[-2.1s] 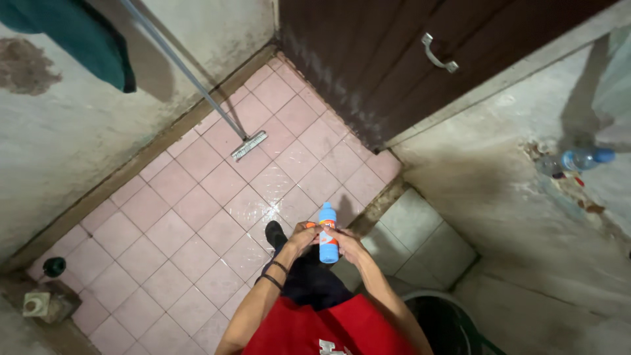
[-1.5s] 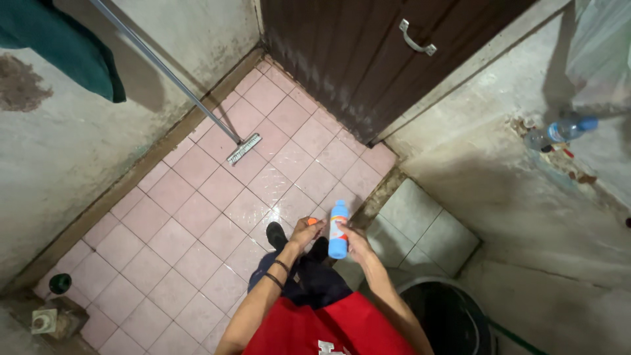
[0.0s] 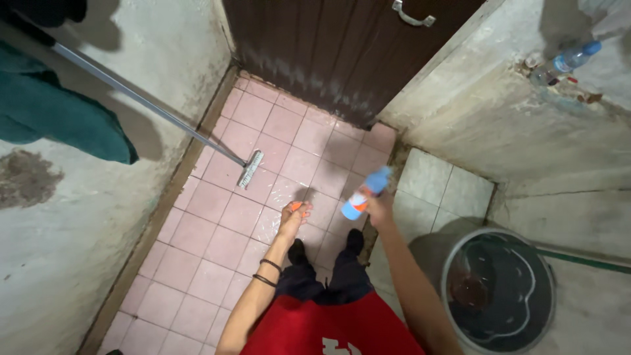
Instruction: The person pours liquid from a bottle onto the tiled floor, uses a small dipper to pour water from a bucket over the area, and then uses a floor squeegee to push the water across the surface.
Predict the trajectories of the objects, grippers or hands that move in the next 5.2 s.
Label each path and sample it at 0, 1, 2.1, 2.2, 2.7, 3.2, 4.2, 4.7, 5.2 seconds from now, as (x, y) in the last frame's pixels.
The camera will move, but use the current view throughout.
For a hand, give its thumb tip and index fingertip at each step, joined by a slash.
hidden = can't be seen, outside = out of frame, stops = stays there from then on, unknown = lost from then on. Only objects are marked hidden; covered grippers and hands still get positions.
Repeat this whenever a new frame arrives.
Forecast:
blue cleaner bottle: (364, 195) (355, 232) (356, 239) (359, 242) (368, 258) (362, 262) (335, 253) (350, 258) (352, 264)
orange bottle cap: (295, 206) (298, 208) (292, 212) (292, 213) (288, 215) (289, 217) (272, 252) (282, 304) (300, 305)
left hand: (307, 203)/(306, 204) (309, 206)/(309, 206) (303, 209)/(303, 210) (303, 209)/(302, 211) (299, 213)/(299, 214) (301, 215)/(299, 216) (282, 243)/(282, 245) (286, 292)/(287, 293) (304, 294)/(304, 295)
right hand: (360, 190)/(372, 179) (343, 227)/(348, 232) (348, 243)/(359, 237) (351, 243)/(360, 240) (353, 245)/(357, 250) (347, 250)/(354, 257) (337, 269)/(342, 250) (358, 272)/(357, 258) (358, 278)/(358, 258)

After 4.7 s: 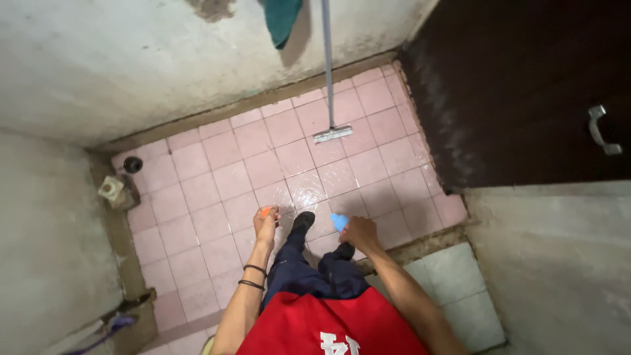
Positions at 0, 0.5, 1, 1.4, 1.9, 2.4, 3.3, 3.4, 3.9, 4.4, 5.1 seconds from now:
blue cleaner bottle: (343, 226) (341, 232) (348, 226) (341, 218) (317, 212) (314, 222) (327, 236) (336, 242) (380, 278) (397, 292) (372, 346)
orange bottle cap: (265, 211) (277, 224) (310, 204) (329, 201) (312, 193) (313, 201) (332, 215) (340, 216) (377, 241) (395, 250) (397, 290)
left hand: (276, 206)/(275, 207) (287, 219)/(286, 220) (321, 203)/(320, 203) (341, 208)/(336, 205) (317, 209)/(319, 202) (315, 217)/(318, 211) (327, 230)/(334, 224) (336, 231)/(344, 226) (381, 257)/(376, 252) (396, 266)/(393, 261) (397, 306)/(395, 300)
right hand: (340, 242)/(348, 231) (336, 245)/(349, 232) (336, 212)/(340, 217) (342, 204)/(336, 204) (326, 207)/(323, 201) (323, 216)/(319, 212) (332, 236)/(333, 231) (337, 240)/(344, 238) (394, 280)/(393, 271) (409, 296)/(404, 291) (392, 354)/(389, 345)

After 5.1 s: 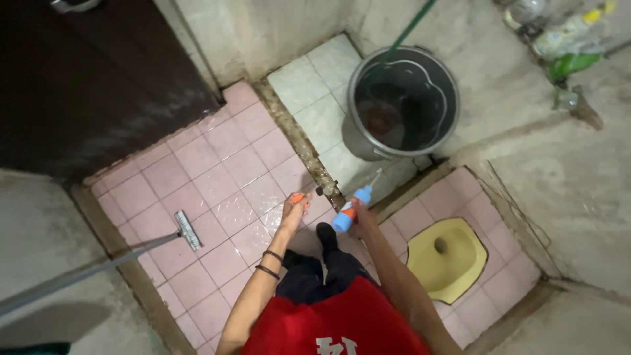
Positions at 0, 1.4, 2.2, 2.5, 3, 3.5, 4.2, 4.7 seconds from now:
blue cleaner bottle: (352, 209) (512, 161) (583, 149) (592, 148) (609, 158) outside outside outside
orange bottle cap: (297, 197) (554, 110) outside outside outside outside outside outside
left hand: (309, 195)/(307, 196) (542, 121)/(546, 117) (621, 116)/outside outside outside outside outside outside
right hand: (352, 191)/(348, 194) (500, 163)/(517, 148) (567, 153)/(587, 141) (577, 148)/(594, 144) (591, 155)/(614, 153) outside outside outside

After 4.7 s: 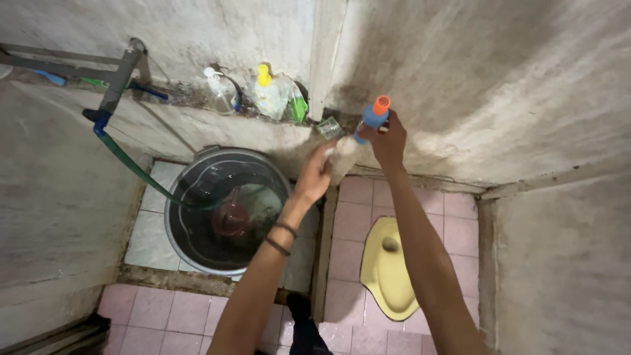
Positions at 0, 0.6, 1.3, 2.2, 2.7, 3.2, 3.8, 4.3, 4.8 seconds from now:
blue cleaner bottle: (371, 121) (360, 109) (368, 112) (367, 111) (367, 111) (367, 111) (367, 111) (367, 111) hidden
orange bottle cap: (382, 104) (370, 91) (379, 95) (380, 93) (380, 93) (380, 93) (380, 93) (380, 93) hidden
left hand: (329, 162)/(335, 141) (336, 176)/(341, 160) (332, 175)/(334, 159) (257, 175)/(256, 163) (135, 177)/(116, 152) (116, 140)/(116, 119) (108, 159)/(100, 138) (256, 327)/(266, 321) outside
right hand: (363, 127)/(376, 111) (357, 113)/(369, 96) (360, 119)/(374, 103) (305, 159)/(316, 140) (168, 150)/(154, 124) (147, 146)/(127, 121) (168, 173)/(171, 145) (252, 332)/(268, 326) outside

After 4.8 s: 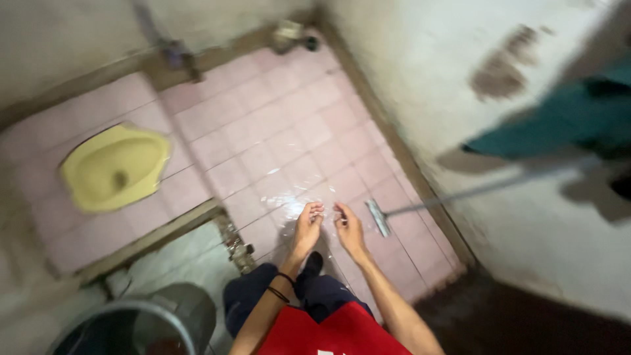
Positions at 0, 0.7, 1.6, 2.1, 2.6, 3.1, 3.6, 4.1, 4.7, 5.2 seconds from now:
long-handled floor squeegee: (488, 187) (537, 169) (520, 198) (453, 240) (374, 213) (352, 214) (371, 249) (402, 235) (450, 209) (417, 212)
left hand: (321, 215)/(320, 206) (414, 207)/(421, 198) (404, 220)/(407, 214) (413, 264)/(415, 260) (380, 229)/(379, 230) (363, 247)/(357, 252) (350, 287)/(344, 276) (362, 256)/(369, 251) (394, 238)/(398, 224) (366, 238)/(368, 232)
right hand: (338, 216)/(337, 203) (531, 188)/(544, 170) (525, 213)/(527, 210) (478, 272)/(478, 276) (391, 265)/(396, 253) (369, 291)/(369, 276) (323, 310)/(334, 303) (354, 273)/(367, 264) (389, 233)/(397, 233) (362, 242)/(365, 245)

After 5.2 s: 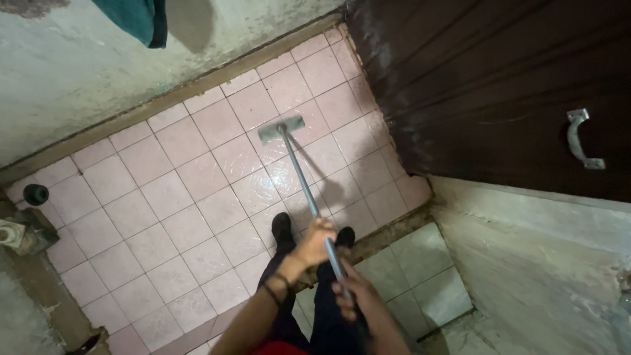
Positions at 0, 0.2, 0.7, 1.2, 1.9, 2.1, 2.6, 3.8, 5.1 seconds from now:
long-handled floor squeegee: (312, 202) (302, 167) (309, 205) (310, 170) (324, 165) (330, 155) (357, 128) (353, 108) (345, 102)
left hand: (336, 248)/(329, 247) (328, 214)/(313, 212) (335, 260)/(319, 252) (323, 221)/(318, 209) (342, 211)/(335, 195) (347, 199)/(341, 185) (378, 166)/(373, 149) (376, 146)/(368, 137) (366, 141)/(360, 131)
right hand: (342, 279)/(343, 258) (323, 236)/(324, 219) (327, 309)/(337, 278) (322, 253)/(327, 231) (338, 226)/(340, 206) (346, 216)/(344, 197) (380, 177)/(374, 165) (381, 165)/(378, 153) (372, 157)/(369, 133)

